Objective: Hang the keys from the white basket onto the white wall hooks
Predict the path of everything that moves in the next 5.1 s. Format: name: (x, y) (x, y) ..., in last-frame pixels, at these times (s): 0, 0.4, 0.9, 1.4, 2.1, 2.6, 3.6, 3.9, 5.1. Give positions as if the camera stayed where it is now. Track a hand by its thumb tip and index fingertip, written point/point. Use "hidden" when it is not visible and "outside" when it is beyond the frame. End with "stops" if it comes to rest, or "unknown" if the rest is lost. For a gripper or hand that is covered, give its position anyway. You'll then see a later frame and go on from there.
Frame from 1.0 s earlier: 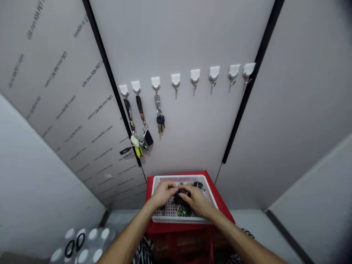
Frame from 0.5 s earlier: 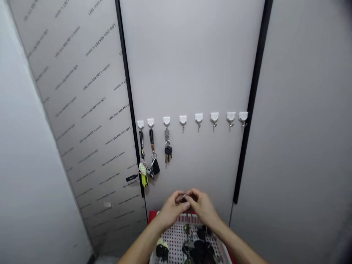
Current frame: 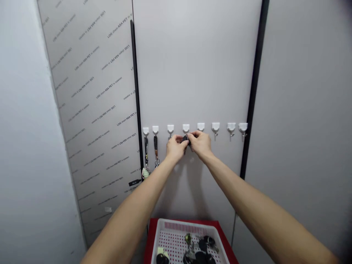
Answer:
keys with round black fob: hidden hidden (201, 259) (197, 254) (187, 223) (201, 186) (202, 145) stops
keys with oval black heads: hidden hidden hidden hidden hidden hidden outside outside (196, 235)
left hand: (188, 142)/(184, 140) (185, 151)/(183, 146) (192, 252)/(193, 238) (187, 248)/(190, 252) (181, 222)/(181, 227) (199, 189)/(200, 184) (192, 197)/(193, 187) outside/(193, 260) (181, 236)/(181, 235)
right hand: (189, 135)/(187, 136) (191, 143)/(189, 143) (210, 259)/(204, 249) (212, 262)/(203, 257) (195, 228)/(189, 223) (201, 177)/(198, 182) (211, 173)/(208, 167) outside (200, 230)/(200, 234)

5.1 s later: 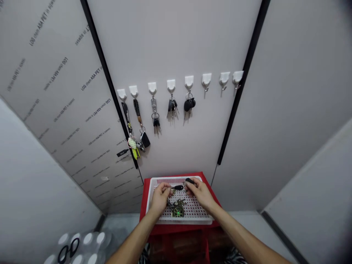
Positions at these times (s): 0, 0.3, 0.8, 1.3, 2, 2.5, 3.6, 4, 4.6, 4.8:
keys with oval black heads: (183, 186) (185, 182) (196, 147) (211, 87) (204, 103) stops
black keys on linked rings: (193, 188) (193, 188) (193, 188) (193, 188) (193, 188) (190, 188) (195, 166) (216, 106) (221, 103) (220, 102)
left hand: (170, 188)/(170, 187) (178, 183)/(178, 178) (192, 148)/(193, 145) (200, 93)/(204, 89) (187, 161)/(190, 154) (175, 200)/(178, 194) (195, 163)/(196, 163) (214, 114)/(213, 104) (215, 131)/(214, 120) (187, 170)/(187, 162)
right hand: (186, 181)/(186, 184) (187, 176)/(186, 179) (196, 143)/(195, 146) (213, 85)/(212, 85) (207, 141)/(204, 135) (194, 188)/(190, 188) (195, 156)/(198, 158) (226, 96)/(227, 94) (231, 96)/(231, 93) (219, 141)/(216, 139)

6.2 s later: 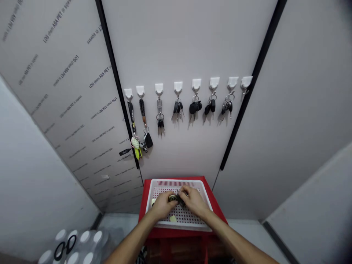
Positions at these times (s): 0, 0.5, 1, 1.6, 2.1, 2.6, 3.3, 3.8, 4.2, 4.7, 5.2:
keys with green wheel charm: (176, 199) (174, 194) (172, 195) (180, 197) (206, 143) (230, 122) (246, 108) (238, 114) stops
left hand: (176, 203)/(178, 200) (170, 191)/(171, 189) (173, 191)/(173, 189) (176, 193)/(176, 182) (211, 153)/(209, 146) (231, 129)/(232, 123) (252, 110)/(248, 110) (210, 166)/(211, 163) (179, 201)/(179, 197) (175, 192)/(179, 188) (163, 201)/(166, 202)
right hand: (180, 192)/(180, 197) (179, 198)/(182, 201) (178, 203)/(175, 198) (181, 186)/(184, 192) (216, 134)/(213, 136) (240, 109)/(233, 109) (255, 90)/(254, 93) (237, 146)/(233, 145) (196, 187)/(191, 188) (195, 182)/(192, 185) (194, 185)/(190, 186)

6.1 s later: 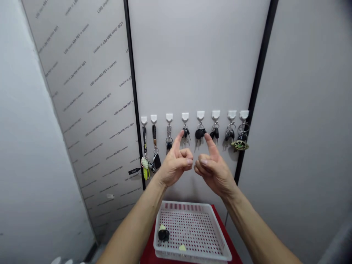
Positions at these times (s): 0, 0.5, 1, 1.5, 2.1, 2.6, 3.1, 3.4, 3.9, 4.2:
lanyard keychain with neon green fob: (145, 164) (145, 164) (148, 163) (144, 168) (135, 155) (149, 144) (173, 203) (190, 218) (188, 231) (188, 231)
leather strap keychain with black fob: (156, 153) (156, 153) (156, 152) (154, 152) (152, 144) (162, 135) (190, 203) (200, 234) (211, 244) (211, 244)
keys with silver clip: (169, 141) (169, 141) (169, 141) (167, 130) (189, 227) (189, 227) (189, 227) hidden hidden hidden
bunch of small black-headed keys: (186, 135) (186, 135) (186, 135) (186, 135) (186, 135) (186, 127) (185, 127) (178, 159) hidden hidden
keys with round black fob: (200, 134) (200, 134) (200, 134) (200, 134) (200, 134) (200, 134) (200, 134) (200, 134) (200, 134) (202, 123)
keys with oval black heads: (215, 133) (215, 133) (215, 133) (215, 133) (215, 133) (215, 133) (215, 133) (215, 133) (214, 134) (217, 117)
left hand: (193, 162)/(184, 133) (164, 145)/(156, 134) (153, 138)/(148, 135) (156, 130)/(153, 131) (156, 120)/(150, 121) (160, 113)/(156, 114) (186, 174)/(186, 175) (183, 216)/(187, 216) (205, 142)/(196, 135) (204, 125)/(203, 125)
right hand: (202, 160)/(205, 136) (188, 161)/(184, 148) (183, 134)/(181, 130) (167, 121)/(166, 126) (187, 195)/(185, 198) (186, 126)/(186, 122) (189, 115)/(186, 117) (184, 154)/(179, 156) (220, 133)/(223, 125) (226, 113)/(222, 115)

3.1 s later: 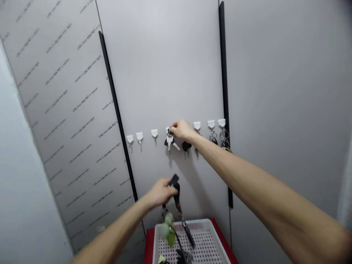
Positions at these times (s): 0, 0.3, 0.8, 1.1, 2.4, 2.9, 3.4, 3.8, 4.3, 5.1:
lanyard keychain with neon green fob: (168, 227) (190, 241) (189, 259) stops
leather strap keychain with black fob: (184, 224) (202, 259) outside stops
bunch of small black-headed keys: (171, 141) (167, 176) hidden hidden hidden hidden hidden hidden hidden hidden
keys with round black fob: (186, 147) (186, 147) (186, 147) (186, 135) hidden hidden hidden hidden hidden hidden
keys with oval black heads: (200, 144) (200, 144) (199, 144) (198, 128) hidden hidden hidden hidden hidden hidden
black keys on linked rings: (213, 139) (213, 139) (213, 139) (213, 139) (215, 120) hidden hidden hidden hidden hidden
keys with green wheel charm: (225, 143) (225, 143) (225, 143) (225, 143) (225, 143) (197, 221) (183, 235) (186, 239) stops
left hand: (175, 192)/(176, 193) (179, 241)/(184, 240) (190, 155)/(182, 148) (186, 138)/(186, 138) (219, 119)/(214, 119) unknown
right hand: (171, 130)/(169, 132) (170, 171)/(167, 172) (202, 144)/(204, 136) (204, 126)/(201, 126) (248, 105)/(229, 112) (202, 192)/(200, 189) (197, 234)/(198, 241) (207, 216)/(206, 241) (203, 217)/(205, 243) (187, 196)/(186, 224)

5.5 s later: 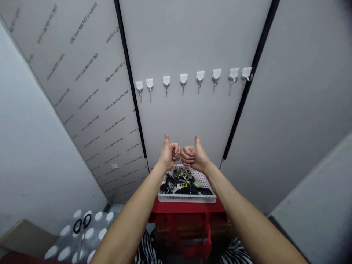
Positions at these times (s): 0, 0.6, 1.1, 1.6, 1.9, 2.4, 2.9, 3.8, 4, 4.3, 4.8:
keys with green wheel charm: (185, 175) (185, 175) (185, 175) (185, 175) (185, 175) (185, 175) (181, 175) (184, 158) (182, 160) (177, 164) (176, 156)
left hand: (166, 135)/(175, 153) (175, 144)/(181, 159) (182, 189)/(181, 185) (171, 174)/(172, 175) (173, 177)/(171, 174) (175, 182)/(176, 179) (176, 181)/(177, 180) (179, 160)/(180, 162) (176, 162)/(177, 163) (178, 154)/(177, 156) (166, 150)/(169, 148)
right hand: (196, 136)/(194, 155) (195, 145)/(192, 164) (186, 187)/(186, 186) (194, 174)/(191, 174) (187, 193)/(185, 187) (197, 178)/(198, 181) (186, 176)/(186, 173) (188, 157)/(189, 156) (188, 157)/(188, 156) (185, 152)/(182, 149) (168, 143)/(168, 148)

